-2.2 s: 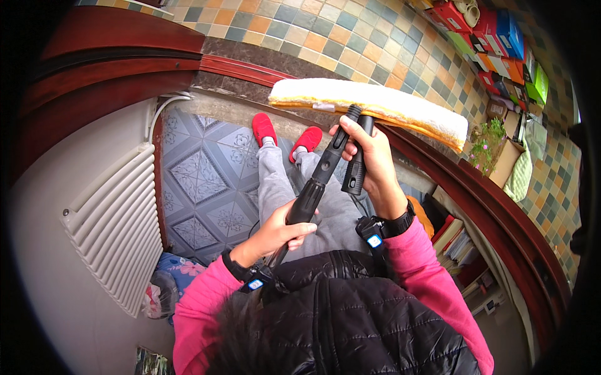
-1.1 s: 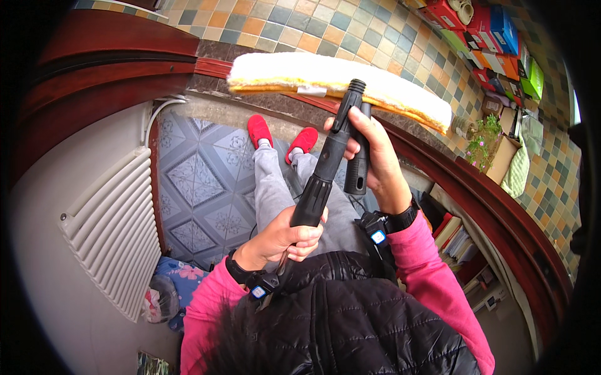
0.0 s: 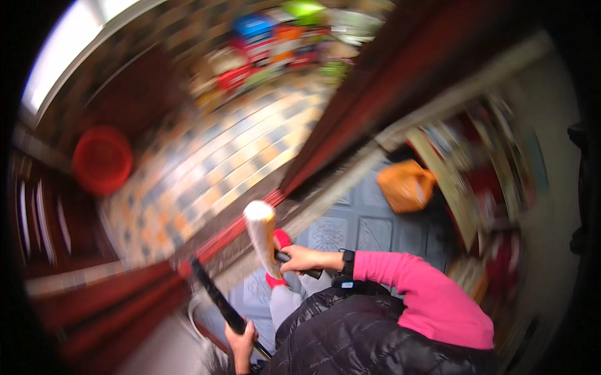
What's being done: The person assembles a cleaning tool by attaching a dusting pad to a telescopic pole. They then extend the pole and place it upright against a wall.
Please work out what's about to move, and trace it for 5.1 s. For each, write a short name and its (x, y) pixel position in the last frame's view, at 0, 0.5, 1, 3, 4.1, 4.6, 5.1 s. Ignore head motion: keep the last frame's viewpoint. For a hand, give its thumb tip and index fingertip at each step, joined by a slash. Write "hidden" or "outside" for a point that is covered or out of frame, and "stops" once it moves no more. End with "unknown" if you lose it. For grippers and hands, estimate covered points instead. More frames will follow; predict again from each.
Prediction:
white and yellow dusting pad with black handle: (263, 238) (442, 287) (450, 313) (468, 213) stops
metal telescopic pole with black collar: (231, 317) (330, 303) (450, 268) (482, 245) (469, 270) stops
black threaded pole tip adapter: (206, 280) (352, 264) (465, 234) (486, 223) (465, 250) (477, 249) (475, 248)
left hand: (251, 323)/(242, 321) (338, 313)/(334, 302) (447, 276)/(451, 269) (481, 254)/(477, 252) (472, 271)/(469, 272) (475, 272)/(470, 270) (467, 274)/(465, 273)
right hand: (283, 272)/(282, 265) (415, 294)/(410, 296) (435, 314)/(432, 316) (486, 217)/(485, 223) (461, 245)/(463, 249) (476, 231)/(477, 238) (475, 230)/(474, 237)

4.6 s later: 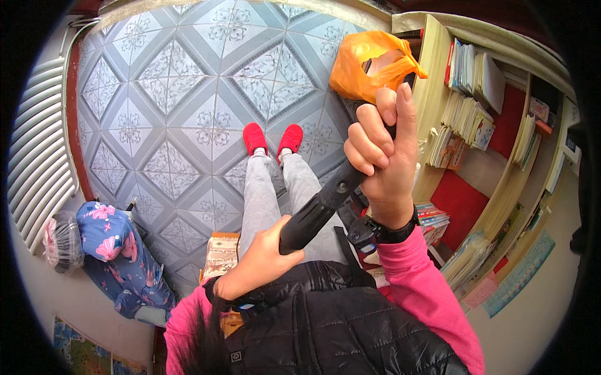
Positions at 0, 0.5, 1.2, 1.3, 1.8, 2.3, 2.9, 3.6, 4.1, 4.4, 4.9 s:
metal telescopic pole with black collar: (300, 230) (298, 220) (301, 247) (302, 246) (305, 254) (298, 246) (306, 232) (288, 210) (301, 201) (295, 178) (311, 192)
black threaded pole tip adapter: (362, 164) (359, 169) (347, 160) (347, 159) (360, 160) (349, 148) (354, 139) (349, 131) (353, 111) (344, 82) (372, 117)
left hand: (301, 250)/(298, 227) (287, 233)/(278, 217) (306, 283)/(298, 270) (306, 280)/(298, 268) (303, 291)/(299, 275) (294, 278)/(292, 267) (318, 249)/(307, 236) (285, 225)/(269, 208) (294, 256)/(301, 236) (295, 219)/(284, 219) (293, 229)/(279, 225)
right hand: (414, 86)/(397, 122) (411, 105)/(392, 129) (394, 78)/(378, 114) (395, 77)/(381, 110) (413, 85)/(385, 113) (394, 103)/(346, 99) (391, 87)/(358, 91) (369, 93)/(347, 105) (371, 72)/(353, 85) (319, 125)/(302, 119) (376, 90)/(373, 109)

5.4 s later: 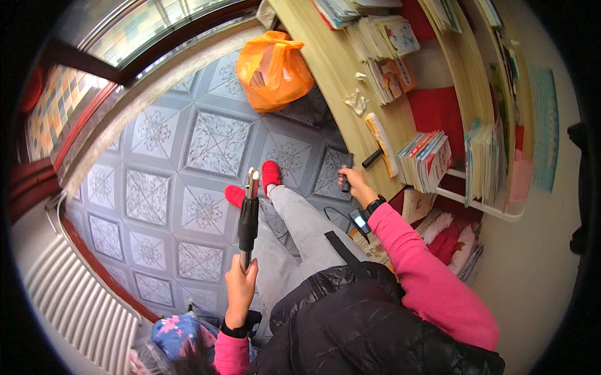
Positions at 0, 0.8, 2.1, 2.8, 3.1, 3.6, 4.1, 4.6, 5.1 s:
metal telescopic pole with black collar: (248, 230) (315, 160) (298, 154) (294, 151) (296, 152) (289, 160) (298, 164) (305, 168) (304, 168)
black threaded pole tip adapter: (347, 172) (368, 134) stops
left hand: (256, 260)/(247, 264) (305, 191)/(300, 184) (286, 170)/(283, 162) (285, 168)/(283, 161) (309, 186)/(299, 181) (302, 188)/(290, 184) (297, 194)/(294, 186) (298, 195)/(299, 187) (298, 192)/(299, 183)
right hand: (340, 171)/(342, 169) (345, 144)/(334, 136) (297, 121)/(307, 121) (290, 118)/(296, 120) (298, 119)/(294, 113) (309, 130)/(299, 115) (318, 131)/(307, 102) (318, 141)/(313, 109) (321, 139)/(319, 115)

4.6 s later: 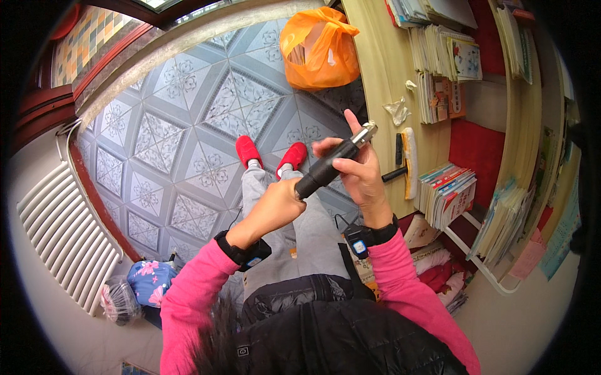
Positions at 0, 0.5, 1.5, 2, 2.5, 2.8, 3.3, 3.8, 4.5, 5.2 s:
left hand: (298, 203)/(302, 193) (299, 200)/(303, 189) (300, 199)/(303, 188) (301, 196)/(306, 189) (300, 197)/(306, 191) (301, 195)/(306, 191) (299, 197)/(303, 190) (298, 196)/(302, 191) (299, 203)/(300, 197) (291, 210)/(296, 205)
right hand: (336, 158)/(345, 113) (341, 155)/(350, 122) (345, 159)/(349, 120) (333, 166)/(345, 130) (347, 164)/(352, 128) (348, 165)/(355, 125) (331, 168)/(342, 134) (344, 159)/(345, 128) (351, 148)/(344, 132) (373, 135)/(366, 122)

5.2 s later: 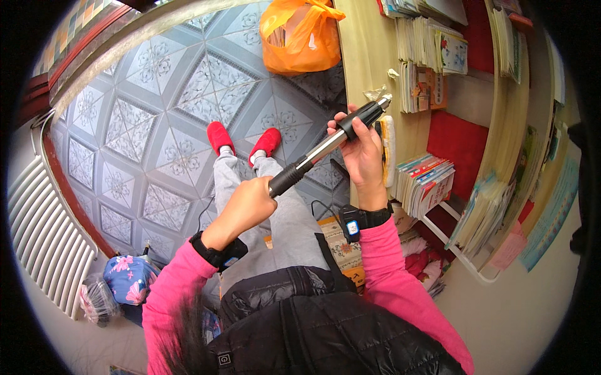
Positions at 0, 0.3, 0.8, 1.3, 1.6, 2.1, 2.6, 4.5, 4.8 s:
metal telescopic pole with black collar: (290, 176) (287, 178) (286, 176) (288, 174) (286, 175) (289, 176) (297, 175) (323, 174) (325, 177)
left hand: (267, 199)/(272, 193) (269, 205)/(269, 197) (286, 204)/(276, 196) (288, 199)/(279, 189) (283, 198)/(273, 188) (283, 200)/(274, 190) (289, 201)/(284, 187) (298, 180)/(301, 170) (298, 182)/(303, 173)
right hand: (358, 119)/(350, 106) (346, 124)/(339, 115) (317, 138)/(308, 129) (332, 128)/(311, 128) (333, 126)/(317, 124) (329, 137)/(314, 133) (315, 164)/(303, 146) (365, 182)/(369, 139) (363, 185)/(371, 138)

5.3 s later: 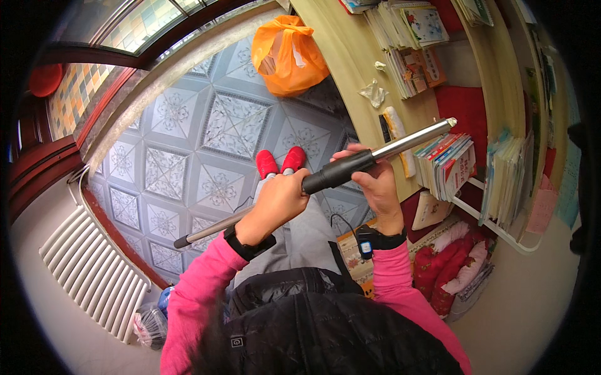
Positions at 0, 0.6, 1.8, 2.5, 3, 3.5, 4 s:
metal telescopic pole with black collar: (320, 180) (322, 179) hidden hidden hidden hidden (529, 354)

